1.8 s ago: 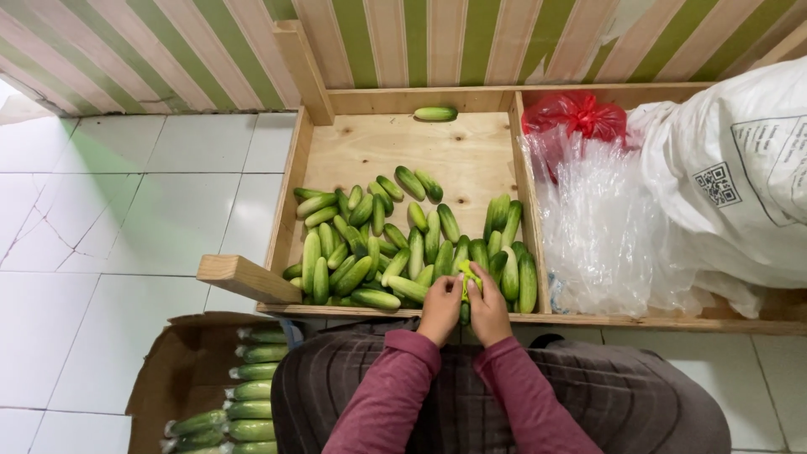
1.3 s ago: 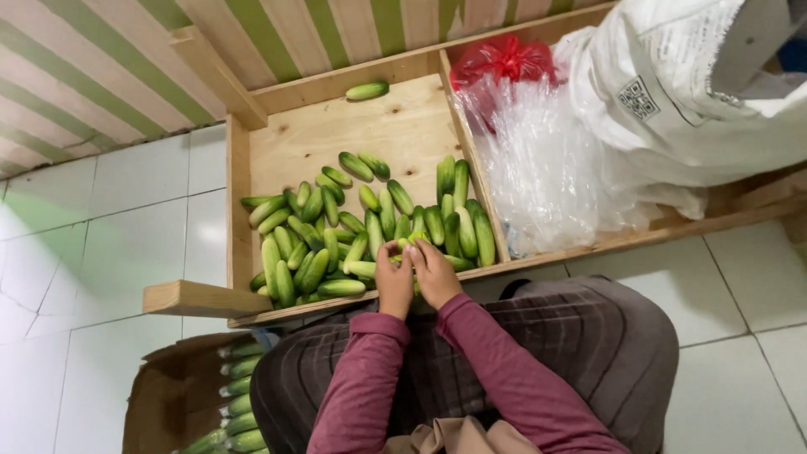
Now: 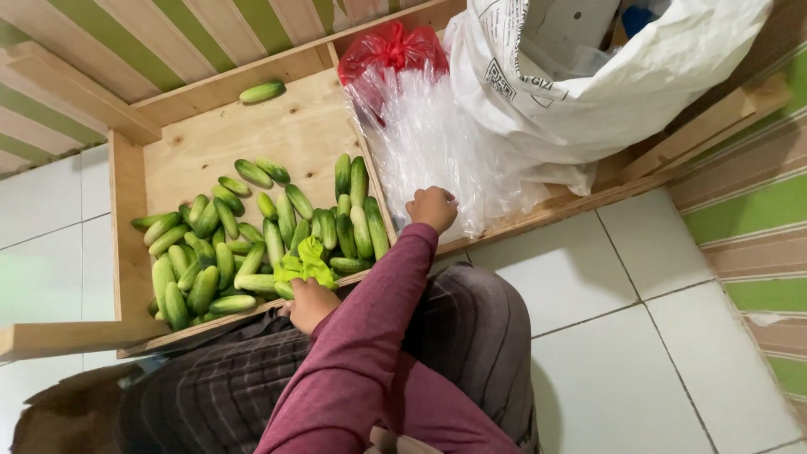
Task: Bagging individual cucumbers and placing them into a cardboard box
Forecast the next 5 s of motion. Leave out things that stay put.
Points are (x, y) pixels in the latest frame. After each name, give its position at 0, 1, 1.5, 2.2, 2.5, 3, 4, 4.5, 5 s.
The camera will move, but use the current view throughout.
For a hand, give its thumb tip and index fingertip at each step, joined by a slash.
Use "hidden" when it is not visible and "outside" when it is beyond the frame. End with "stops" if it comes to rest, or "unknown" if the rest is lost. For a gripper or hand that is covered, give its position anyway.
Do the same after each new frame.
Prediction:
green cucumber: (286, 290) (352, 234) (308, 267) (299, 272) (291, 254) (289, 262) (279, 286) (250, 291) (275, 300)
clear plastic bag: hidden (242, 220) (267, 264) (245, 277) (242, 270) (273, 260) (267, 294) (263, 295) (270, 304)
left hand: (456, 204)/(452, 202) (270, 246)/(261, 242) (284, 286)/(282, 280) (243, 274)/(236, 273) (239, 273)/(226, 276) (260, 278)/(254, 279) (292, 301)/(269, 270) (282, 303)/(273, 296) (294, 309)/(282, 285)
right hand: (288, 302)/(294, 285) (334, 233)/(350, 224) (279, 279)/(300, 264) (272, 278)/(286, 268) (287, 273)/(286, 236) (286, 277)/(312, 252) (248, 307)/(258, 281) (244, 330)/(246, 269) (252, 303)/(253, 309)

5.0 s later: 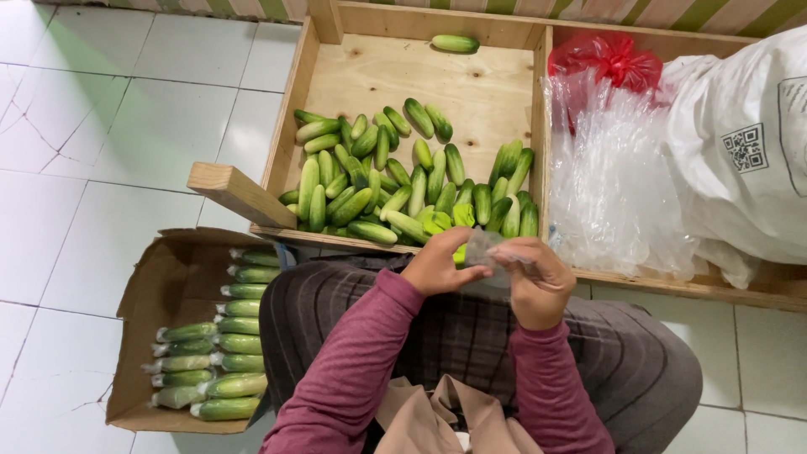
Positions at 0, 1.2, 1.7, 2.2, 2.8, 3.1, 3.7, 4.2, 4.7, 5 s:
green cucumber: (475, 252) (426, 220) (417, 220) (427, 221) (441, 228) (439, 228) (462, 246) (456, 238) (444, 228) (446, 228)
clear plastic bag: (489, 256) (414, 158) (404, 162) (433, 169) (467, 182) (467, 179) (505, 219) (495, 201) (460, 177) (464, 175)
left hand: (492, 269)/(488, 241) (445, 212)/(442, 207) (436, 205)/(431, 206) (453, 212)/(451, 211) (475, 227)/(471, 223) (470, 224)/(467, 221) (487, 259)/(485, 253) (482, 243)/(482, 235) (475, 225)/(479, 208) (477, 224)/(480, 213)
right hand: (494, 250)/(497, 256) (478, 235)/(484, 221) (475, 238)/(485, 230) (471, 236)/(481, 216) (490, 230)/(491, 229) (470, 241)/(480, 222) (491, 232)/(493, 223) (552, 221)/(554, 196) (450, 250)/(455, 234) (456, 245)/(460, 234)

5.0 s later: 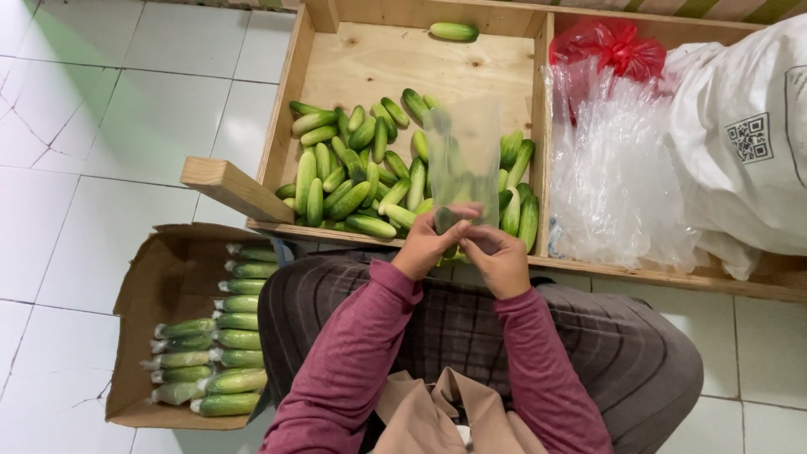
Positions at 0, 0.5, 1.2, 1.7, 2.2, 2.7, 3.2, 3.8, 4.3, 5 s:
green cucumber: (445, 223) (464, 223) (463, 225) (457, 232) (452, 220) (455, 219) (435, 232) (439, 262) hidden hidden
clear plastic bag: (463, 169) (473, 167) (462, 168) (438, 172) (444, 168) (443, 168) (409, 179) (462, 212) (492, 254) (500, 243)
left hand: (477, 219)/(479, 207) (475, 236)/(475, 212) (478, 228)/(467, 204) (472, 229)/(470, 214) (458, 215)/(464, 204) (460, 214)/(466, 197) (434, 199)/(444, 196) (440, 217)/(471, 236) (495, 292)/(486, 279) (478, 249)/(498, 252)
right hand: (455, 240)/(459, 229) (478, 231)/(482, 224) (481, 224)/(483, 212) (469, 232)/(471, 218) (444, 249)/(461, 213) (451, 241)/(465, 211) (440, 254)/(444, 229) (496, 230)/(499, 211) (539, 229)/(542, 231) (457, 252)/(461, 240)

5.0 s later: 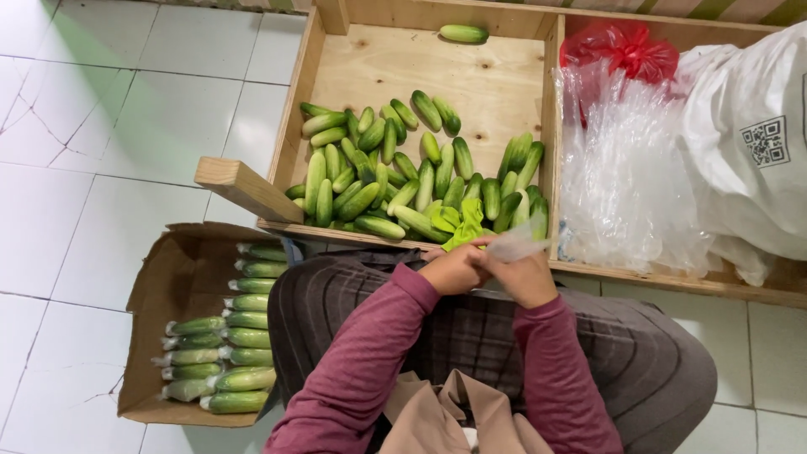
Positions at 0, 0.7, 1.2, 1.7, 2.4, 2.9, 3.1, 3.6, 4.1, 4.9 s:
green cucumber: hidden hidden (479, 249) (481, 206) (470, 225) (472, 238) (474, 243) (479, 255) (477, 259) (474, 261)
clear plastic bag: (511, 246) (499, 229) (483, 232) (478, 206) (465, 220) (467, 226) (467, 222) (479, 245) (478, 248) (474, 251)
left hand: (489, 251)/(508, 254) (485, 237)/(477, 235) (474, 222)/(470, 213) (446, 202)/(451, 200) (459, 208)/(454, 206) (469, 221)/(469, 219) (472, 220)/(470, 214) (485, 228)/(479, 218) (489, 240)/(479, 226) (480, 236)/(472, 229)
right hand: (467, 254)/(471, 242) (548, 226)/(542, 220) (532, 219)/(542, 202) (473, 231)/(475, 225) (463, 231)/(457, 230) (460, 231)/(455, 231) (467, 230)/(463, 230) (493, 221)/(490, 222) (491, 222)/(494, 220) (473, 236)/(487, 208)

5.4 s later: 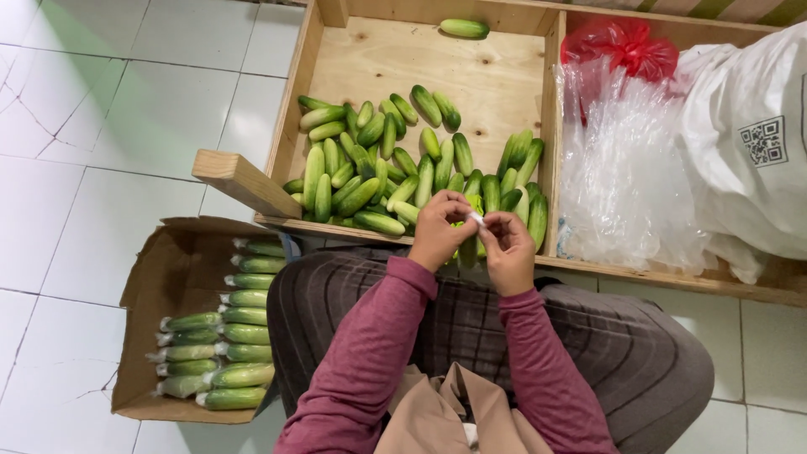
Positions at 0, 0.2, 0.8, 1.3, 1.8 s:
clear plastic bag: (470, 237) (469, 238) (482, 239) (488, 242) (472, 226)
left hand: (475, 219)/(472, 212) (472, 216)/(470, 209) (487, 227)/(490, 211) (496, 237)/(500, 215) (478, 209)/(464, 181)
right hand: (481, 226)/(484, 218) (483, 222)/(485, 218) (492, 217)/(491, 215) (503, 219)/(504, 218) (522, 213)/(506, 202)

